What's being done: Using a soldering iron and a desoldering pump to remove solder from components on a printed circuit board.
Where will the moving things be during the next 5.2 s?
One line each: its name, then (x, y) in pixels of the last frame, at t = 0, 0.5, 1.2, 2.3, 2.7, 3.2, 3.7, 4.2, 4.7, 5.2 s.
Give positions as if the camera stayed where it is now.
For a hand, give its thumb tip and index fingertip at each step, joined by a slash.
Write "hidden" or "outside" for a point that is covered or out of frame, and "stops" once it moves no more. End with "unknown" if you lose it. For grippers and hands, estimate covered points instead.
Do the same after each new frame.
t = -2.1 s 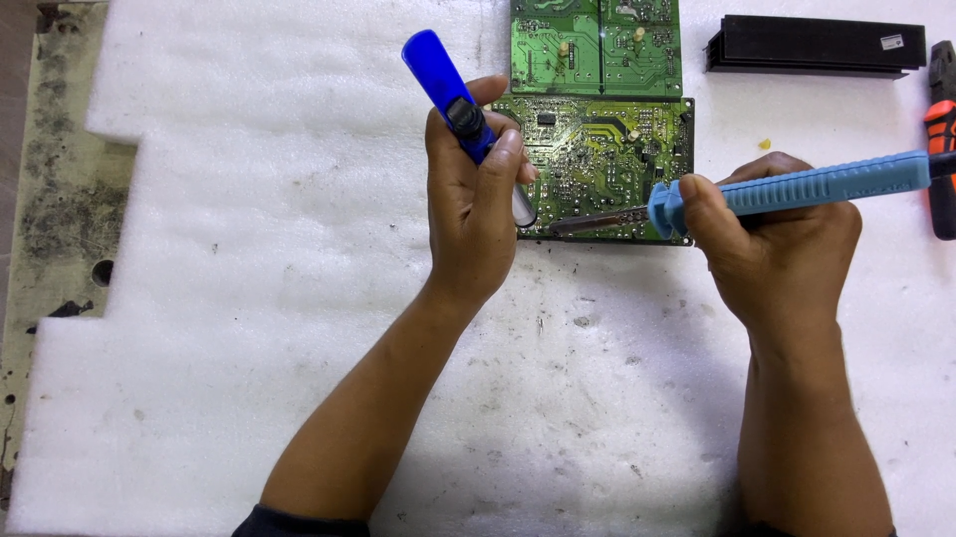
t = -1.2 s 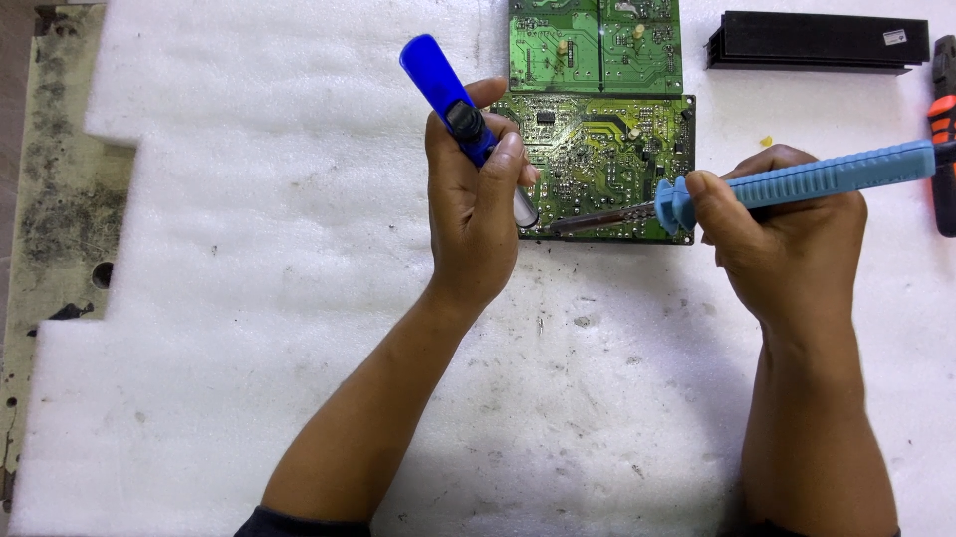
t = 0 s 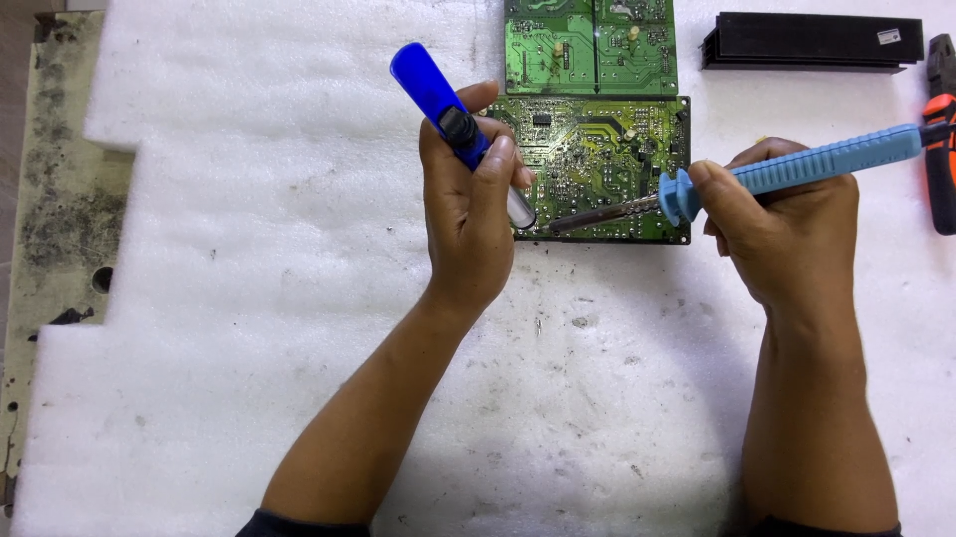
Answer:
blue and silver desoldering pump: (466, 140) (467, 141) (503, 151) (396, 134) (418, 127) (454, 116) (464, 120) stops
light blue soldering iron: (738, 182) (738, 178) (858, 141) (744, 177) (744, 185) (749, 191) (741, 218) (737, 252) (729, 255) (713, 299)
left hand: (500, 146)/(492, 97) (502, 147)/(493, 96) (540, 165)/(539, 120) (372, 109)/(402, 69) (439, 121)/(436, 83) (483, 115)/(460, 54) (494, 120)/(469, 55) (495, 124)/(467, 58) (497, 122)/(469, 59) (500, 124)/(475, 60)
right hand: (693, 164)/(715, 201) (696, 157)/(712, 196) (893, 100)/(873, 144) (715, 150)/(722, 188) (707, 153)/(722, 187) (720, 159)/(732, 183) (696, 206)/(725, 196) (687, 268)/(711, 230) (680, 273)/(703, 235) (666, 325)/(673, 284)

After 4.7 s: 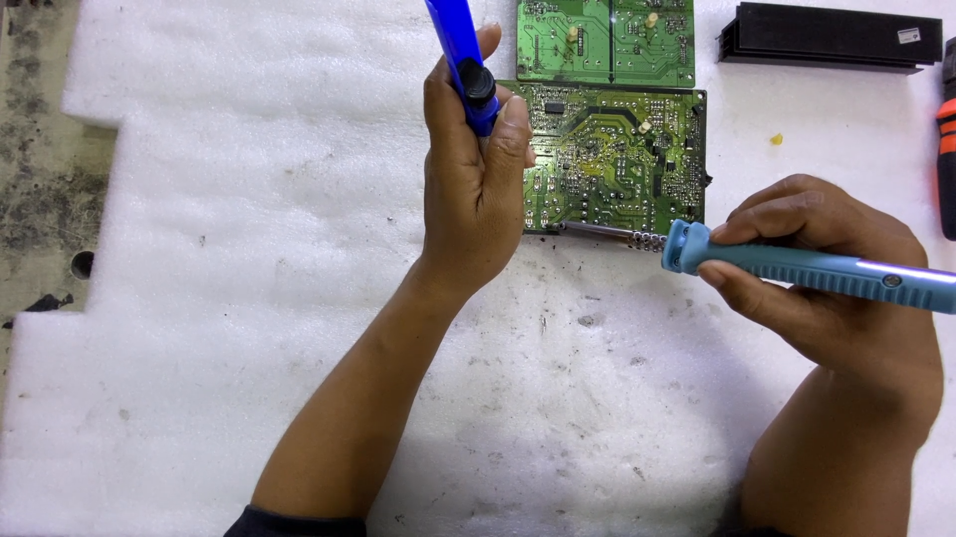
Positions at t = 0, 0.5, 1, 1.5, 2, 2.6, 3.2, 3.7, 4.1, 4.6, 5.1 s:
blue and silver desoldering pump: (481, 107) (485, 109) (477, 105) (457, 101) (452, 96) (458, 103) (476, 116) (471, 114) (474, 114) (478, 116) (570, 149)
light blue soldering iron: (753, 260) (737, 305) (749, 222) (739, 170) (727, 156) (733, 197) (761, 226) (762, 226) (750, 253) (762, 233) (867, 151)
left hand: (515, 111)/(487, 40) (518, 112)/(494, 42) (508, 109)/(493, 41) (487, 101)/(470, 40) (479, 91)/(466, 35) (487, 98)/(476, 45) (507, 114)/(493, 59) (505, 115)/(491, 59) (506, 119)/(493, 60) (509, 120)/(495, 62) (596, 185)/(595, 134)
right hand: (700, 276)/(726, 237) (685, 330)/(695, 288) (720, 200)/(701, 205) (701, 186)/(680, 173) (687, 182)/(665, 156) (677, 216)/(674, 187) (725, 236)/(710, 209) (726, 227)/(709, 211) (707, 257)/(699, 239) (726, 233)/(713, 222) (915, 110)/(859, 132)

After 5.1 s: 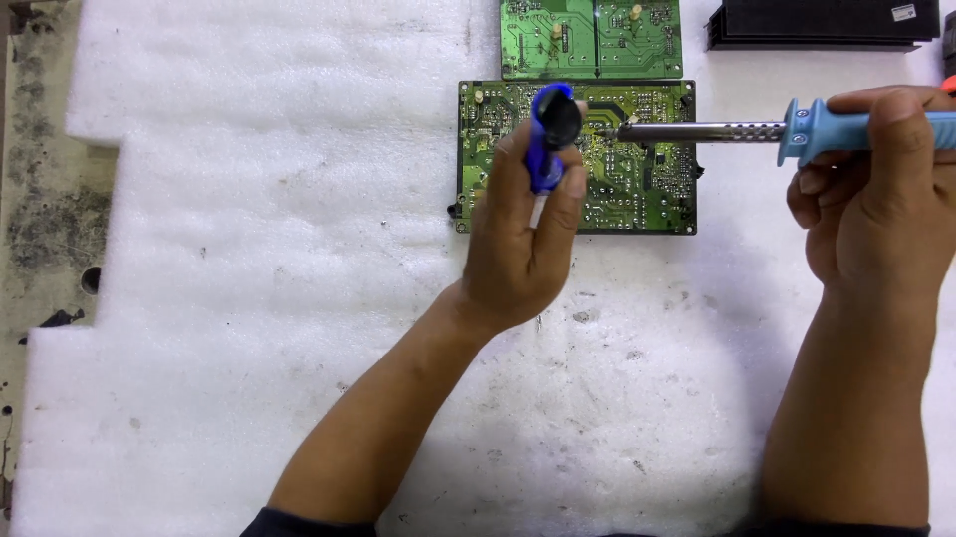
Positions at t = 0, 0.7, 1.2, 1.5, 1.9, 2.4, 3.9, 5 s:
blue and silver desoldering pump: (548, 146) (367, 112) (368, 107) (396, 114) (408, 115) (420, 115) (436, 110) (433, 122)
light blue soldering iron: (854, 133) (772, 155) (772, 160) (757, 165) (755, 167) (732, 226) (746, 185) (750, 178)
left hand: (576, 181)/(572, 130) (350, 82)/(353, 14) (370, 80)/(370, 46) (422, 98)/(407, 59) (444, 106)/(422, 62) (456, 112)/(433, 64) (476, 105)/(445, 50) (463, 117)/(448, 65)
right hand: (900, 89)/(846, 113) (774, 111)/(738, 146) (767, 122)/(737, 153) (754, 127)/(724, 156) (744, 133)/(718, 161) (687, 215)/(682, 198) (717, 148)/(704, 171) (723, 138)/(711, 159)

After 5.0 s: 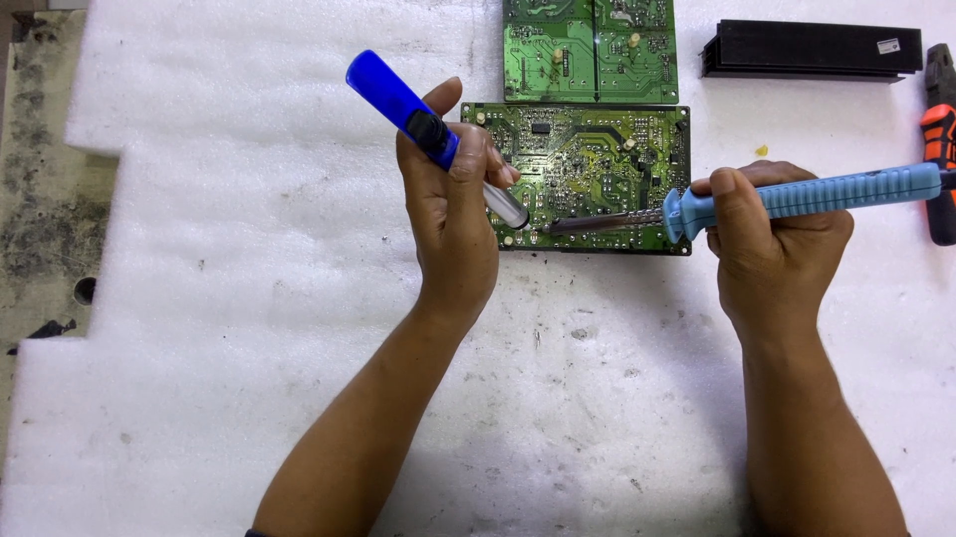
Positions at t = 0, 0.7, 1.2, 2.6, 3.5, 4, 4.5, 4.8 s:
blue and silver desoldering pump: (441, 145) (446, 146) (458, 150) (358, 137) (401, 130) (413, 132) (431, 127) (428, 124)
light blue soldering iron: (745, 204) (746, 201) (775, 194) (764, 187) (749, 192) (743, 194) (742, 228) (727, 240)
left hand: (470, 141)/(456, 91) (475, 145)/(464, 95) (483, 149)/(478, 100) (312, 90)/(360, 72) (435, 130)/(409, 87) (454, 134)/(426, 87) (466, 131)/(449, 83) (463, 128)/(444, 74)
right hand: (720, 166)/(707, 185) (723, 161)/(708, 183) (765, 153)/(747, 175) (770, 142)/(730, 173) (750, 148)/(716, 179) (739, 153)/(709, 182) (703, 220)/(694, 210) (678, 252)/(668, 219)

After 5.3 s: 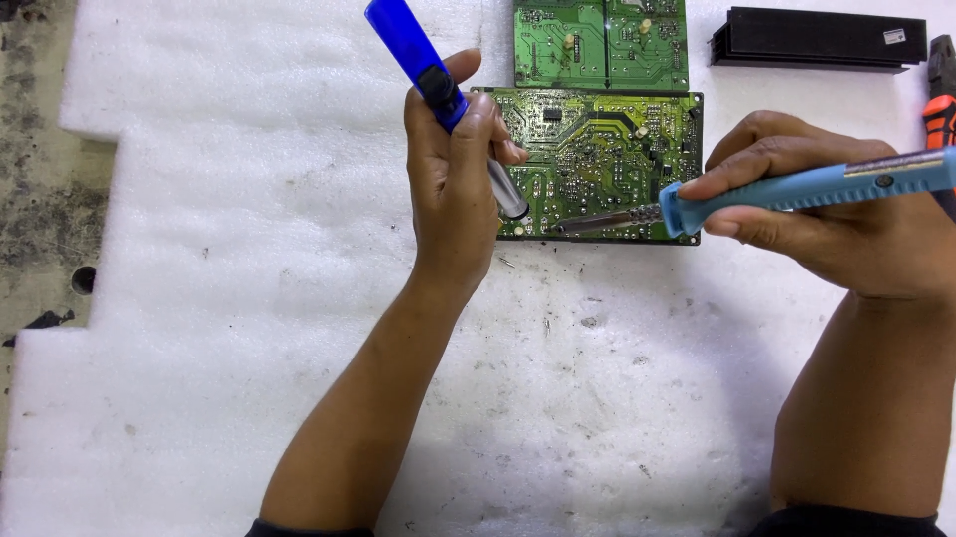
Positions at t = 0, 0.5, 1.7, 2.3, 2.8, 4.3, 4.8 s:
blue and silver desoldering pump: (450, 107) (451, 108) (466, 119) (472, 124) (473, 127) (480, 139) (488, 143)
light blue soldering iron: (748, 198) (754, 220) (756, 234) (758, 239) (754, 250) (752, 247) (757, 238)
left hand: (480, 107)/(475, 62) (482, 107)/(476, 63) (499, 122)/(495, 77) (503, 126)/(500, 81) (507, 129)/(501, 81) (513, 142)/(503, 92) (520, 147)/(512, 100)
right hand: (710, 229)/(686, 187) (709, 254)/(703, 186) (713, 247)/(739, 229) (714, 258)/(740, 235) (730, 267)/(733, 234) (760, 270)/(738, 230) (801, 227)/(722, 233)

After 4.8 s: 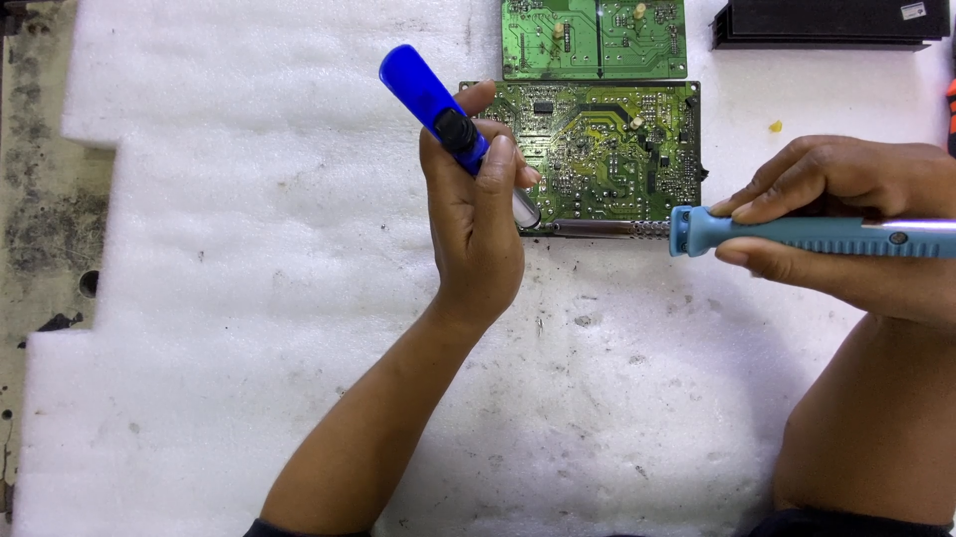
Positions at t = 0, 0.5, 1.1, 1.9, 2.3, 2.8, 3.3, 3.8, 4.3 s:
blue and silver desoldering pump: (466, 143) (426, 126) (374, 127) (394, 124) (420, 127) (437, 124) (431, 121) (444, 131) (449, 133)
light blue soldering iron: (757, 234) (846, 147) (759, 176) (756, 189) (734, 215) (739, 184) (745, 176) (745, 166) (746, 156)
left hand: (497, 147)/(491, 98) (455, 124)/(498, 131) (361, 104)/(382, 56) (393, 106)/(404, 73) (453, 127)/(439, 83) (464, 124)/(454, 76) (461, 121)/(445, 67) (483, 137)/(458, 77) (488, 138)/(466, 81)
right hand: (803, 222)/(721, 229) (863, 149)/(866, 113) (740, 178)/(752, 152) (731, 200)/(742, 166) (685, 252)/(760, 148) (713, 195)/(751, 154) (726, 183)/(759, 144) (722, 163)/(773, 144) (724, 144)/(764, 142)

